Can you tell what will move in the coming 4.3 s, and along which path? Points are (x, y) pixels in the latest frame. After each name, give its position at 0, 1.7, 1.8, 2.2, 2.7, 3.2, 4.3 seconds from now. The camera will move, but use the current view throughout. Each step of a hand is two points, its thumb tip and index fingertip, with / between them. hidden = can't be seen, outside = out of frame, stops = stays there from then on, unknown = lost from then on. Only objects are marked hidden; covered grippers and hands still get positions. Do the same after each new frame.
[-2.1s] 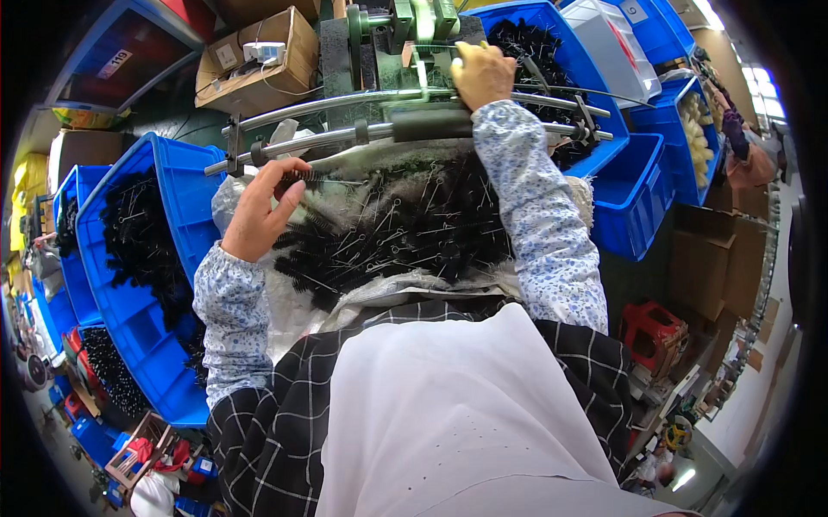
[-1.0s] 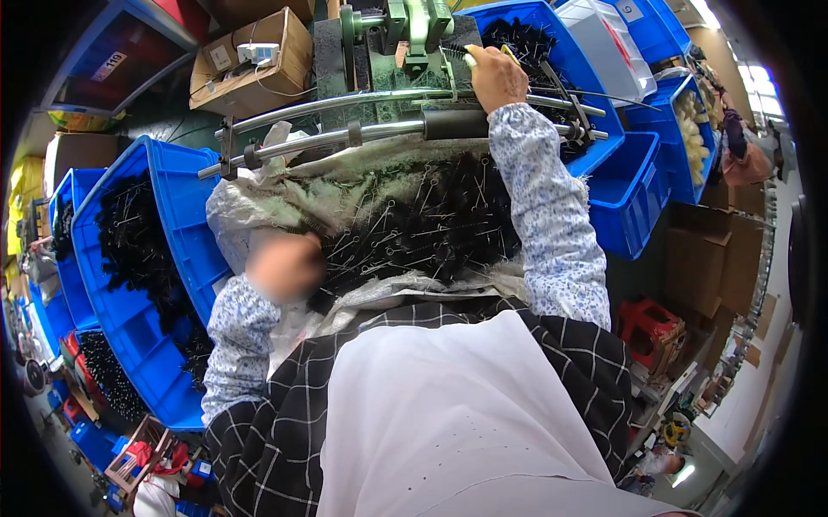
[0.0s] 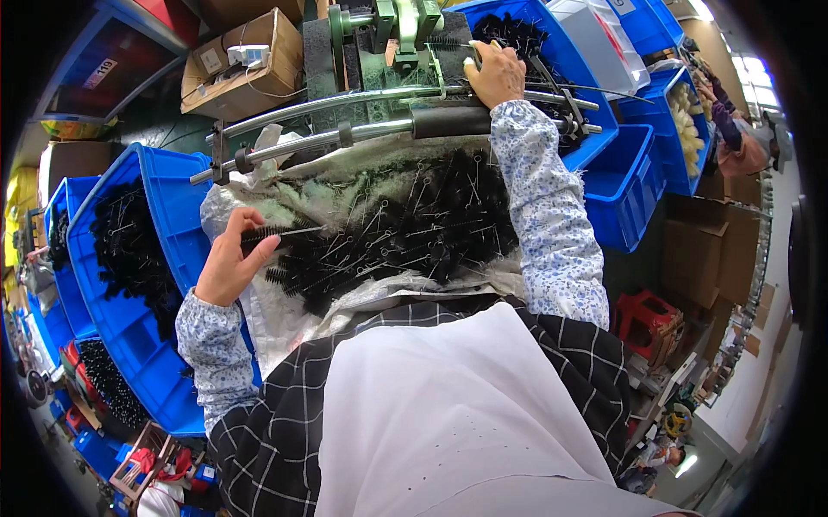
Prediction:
sliding machine carriage with black grip: (450, 121) (452, 122) (452, 122) (452, 122) (449, 121) (410, 125) (448, 123)
black wire-handled brush: (263, 235) (450, 50) (448, 50) (445, 46) (441, 43) (417, 48) hidden
black wire-handled brush: hidden hidden hidden hidden (302, 225) (289, 211) (387, 148)
left hand: (275, 240)/(259, 219) (309, 277)/(302, 243) (308, 278)/(303, 246) (305, 252)/(304, 229) (307, 233)/(304, 211) (292, 226)/(289, 201) (373, 166)/(368, 142)
right hand: (467, 62)/(475, 42) (466, 54)/(465, 45) (464, 53)/(463, 45) (465, 50)/(455, 38) (457, 52)/(452, 36) (432, 59)/(437, 43) (400, 154)/(398, 130)

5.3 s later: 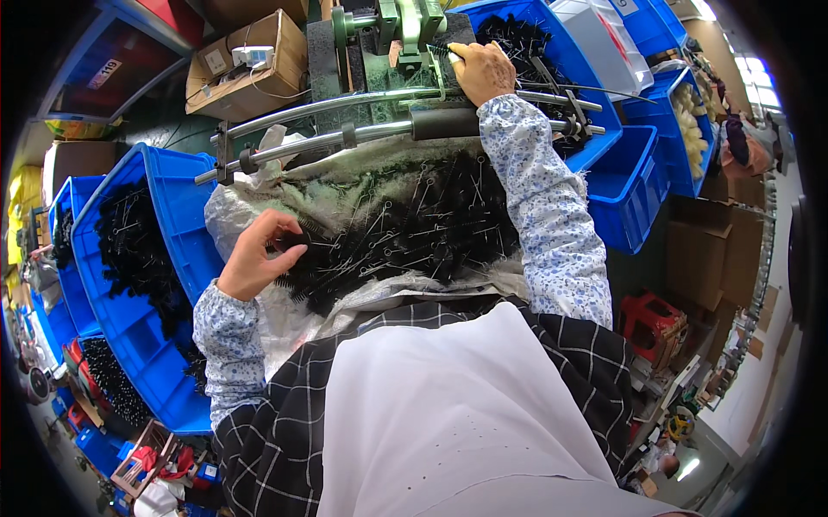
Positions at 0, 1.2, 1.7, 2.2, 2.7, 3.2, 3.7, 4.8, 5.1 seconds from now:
sliding machine carriage with black grip: (448, 123) (448, 123) (448, 123) (448, 123) (448, 123) (404, 128) (459, 122) stops
black wire-handled brush: (292, 240) (282, 195) (365, 155) (448, 51) (439, 47) (415, 49) (459, 45) hidden hidden
black wire-handled brush: hidden hidden hidden hidden (292, 224) (286, 196) (289, 187) (451, 51) (447, 47)
left hand: (300, 251)/(296, 230) (276, 207)/(278, 182) (358, 167)/(361, 146) (298, 254)/(298, 233) (295, 229)/(294, 216) (280, 206)/(285, 187) (289, 199)/(286, 180) (327, 260)/(327, 237) (319, 241)/(317, 224)
right hand: (455, 57)/(452, 45) (474, 54)/(475, 44) (475, 87)/(469, 72) (463, 56)/(458, 44) (454, 53)/(452, 39) (430, 60)/(435, 48) (491, 48)/(492, 39) (471, 53)/(464, 43) (465, 49)/(455, 36)

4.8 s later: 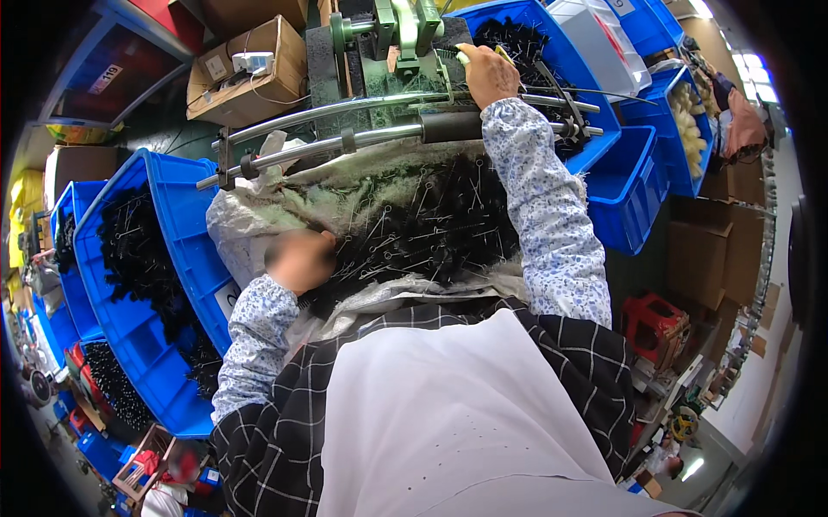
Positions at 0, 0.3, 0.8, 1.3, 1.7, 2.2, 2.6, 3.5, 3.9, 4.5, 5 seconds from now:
sliding machine carriage with black grip: (455, 127) (455, 127) (438, 128) (443, 127) (458, 127) (458, 127) (458, 127) (456, 126) (396, 131) (459, 126) (459, 126)
black wire-handled brush: (449, 56) (445, 52) (439, 52) (440, 50) (486, 48) hidden hidden hidden hidden hidden hidden
black wire-handled brush: hidden (313, 236) (276, 204) (270, 194) (331, 183) (421, 77) (444, 55) (451, 54) (409, 54) (458, 50) hidden
black wire-handled brush: hidden hidden hidden hidden hidden hidden (320, 238) (291, 209) (288, 199) (298, 185) (377, 157)
left hand: (328, 264)/(328, 241) (320, 245)/(318, 228) (292, 205)/(281, 189) (269, 206)/(262, 184) (329, 199)/(319, 173) (336, 208)/(328, 177) (324, 246)/(322, 228) (300, 219)/(293, 196) (296, 210)/(287, 186) (289, 200)/(285, 183) (370, 179)/(366, 161)
right hand: (468, 58)/(461, 47) (463, 54)/(453, 41) (454, 67)/(460, 49) (461, 65)/(464, 46) (514, 44)/(508, 39) (440, 83)/(431, 76) (462, 59)/(456, 47) (468, 66)/(475, 46) (421, 63)/(428, 60) (482, 57)/(479, 51) (410, 158)/(404, 143)

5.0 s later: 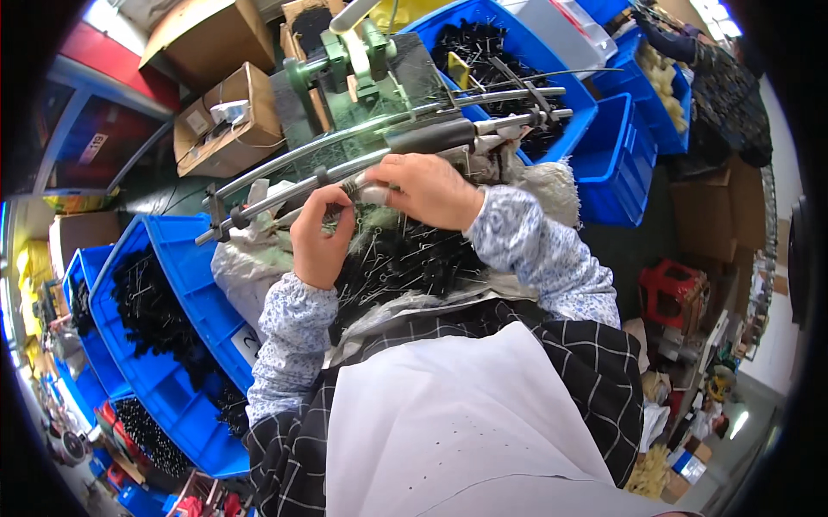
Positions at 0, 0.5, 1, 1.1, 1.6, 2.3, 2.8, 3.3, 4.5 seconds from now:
sliding machine carriage with black grip: (431, 138) (431, 138) (431, 138) (431, 138) (431, 138) (360, 160) (436, 137) (436, 137) (424, 140)
black wire-handled brush: (351, 189) (347, 162) (401, 74) (400, 74) (391, 69) (362, 81) (425, 62) hidden hidden
black wire-handled brush: hidden hidden hidden hidden hidden (303, 289) (284, 236) (365, 190) (404, 65)
left hand: (349, 210)/(341, 195) (328, 264)/(312, 234) (314, 314)/(315, 282) (313, 306)/(316, 278) (315, 287)/(310, 264) (308, 299)/(300, 280) (284, 252)/(284, 224) (354, 209)/(343, 178) (268, 293)/(256, 275)
right hand: (382, 182)/(374, 169) (378, 156)/(365, 151) (418, 75)/(411, 69) (417, 75)/(410, 67) (411, 74)/(402, 59) (377, 88)/(380, 83) (439, 59)/(442, 54) (378, 185)/(367, 167) (425, 75)/(427, 55)

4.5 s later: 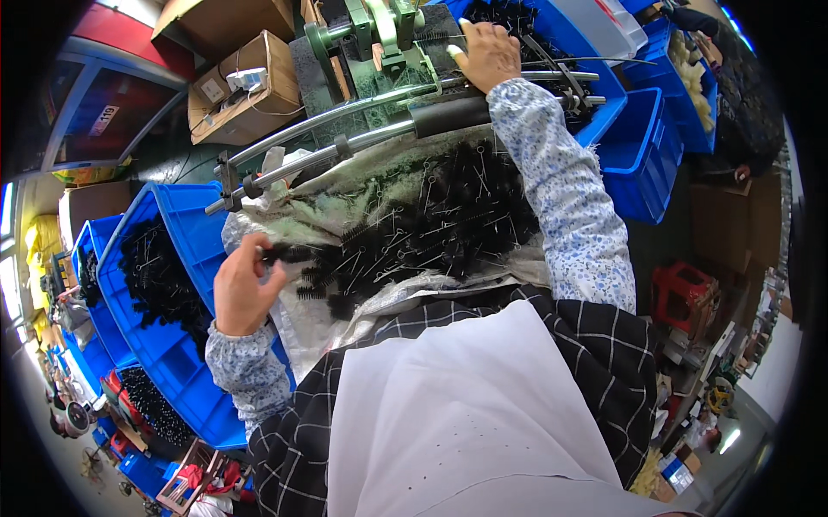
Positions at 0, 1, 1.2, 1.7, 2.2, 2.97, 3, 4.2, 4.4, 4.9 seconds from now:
sliding machine carriage with black grip: (452, 115) (451, 116) (451, 116) (451, 116) (451, 116) (384, 131) (391, 129) (447, 116) stops
black wire-handled brush: (433, 36) (455, 35) (505, 16) hidden hidden hidden hidden hidden hidden hidden
black wire-handled brush: (287, 253) (327, 191) (359, 174) (432, 46) (424, 42) (390, 50) (395, 49) hidden hidden hidden
black wire-handled brush: hidden hidden hidden hidden (344, 225) (327, 202) (325, 201) (430, 48) (426, 45) (420, 43)
left hand: (278, 265)/(266, 246) (318, 205)/(306, 182) (348, 194)/(338, 169) (362, 228)/(350, 194) (352, 238)/(346, 215) (332, 215)/(331, 193) (329, 214)/(329, 191) (364, 229)/(349, 197) (366, 240)/(358, 215) (352, 216)/(341, 199)
right hand: (455, 48)/(458, 28) (476, 34)/(471, 27) (508, 24)/(512, 14) (450, 56)/(439, 44) (440, 43)/(433, 33) (408, 58)/(409, 43) (409, 57)/(411, 42) (449, 53)/(438, 45) (447, 46)/(439, 35) (437, 43)/(429, 32)

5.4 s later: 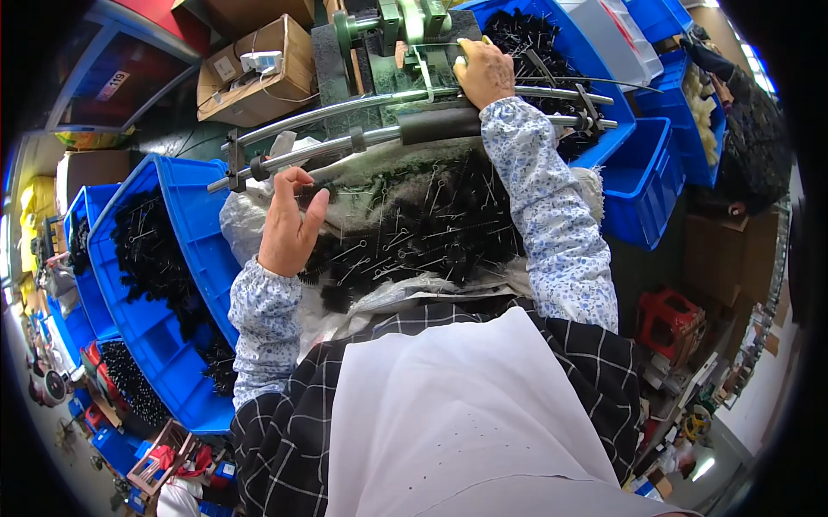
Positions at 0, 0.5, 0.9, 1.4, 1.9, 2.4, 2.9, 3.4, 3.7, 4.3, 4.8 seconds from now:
sliding machine carriage with black grip: (440, 125) (454, 123) (470, 123) (470, 123) (470, 123) (468, 121) (399, 130) (470, 122) stops
black wire-handled brush: (440, 45) (447, 45) (510, 35) hidden hidden hidden hidden hidden hidden hidden hidden
black wire-handled brush: (312, 193) (305, 190) (358, 173) (433, 76) (454, 50) (459, 45) (414, 48) (472, 42) hidden hidden hidden
black wire-handled brush: hidden hidden hidden hidden hidden (305, 218) (320, 190) (329, 179) (364, 163) (456, 48) (452, 43)
left hand: (324, 194)/(306, 178) (303, 190)/(294, 177) (356, 189)/(353, 165) (351, 209)/(336, 176) (324, 265)/(318, 243) (317, 225)/(304, 201) (328, 201)/(321, 178) (326, 192)/(315, 165) (364, 181)/(351, 155) (306, 261)/(301, 238) (313, 249)/(312, 229)
right hand: (458, 61)/(461, 42) (472, 58)/(474, 42) (533, 35)/(530, 28) (446, 84)/(440, 76) (468, 53)/(467, 44) (477, 54)/(483, 37) (429, 59)/(434, 47) (503, 43)/(496, 37) (516, 55)/(514, 38) (475, 52)/(469, 41) (469, 51)/(472, 35)

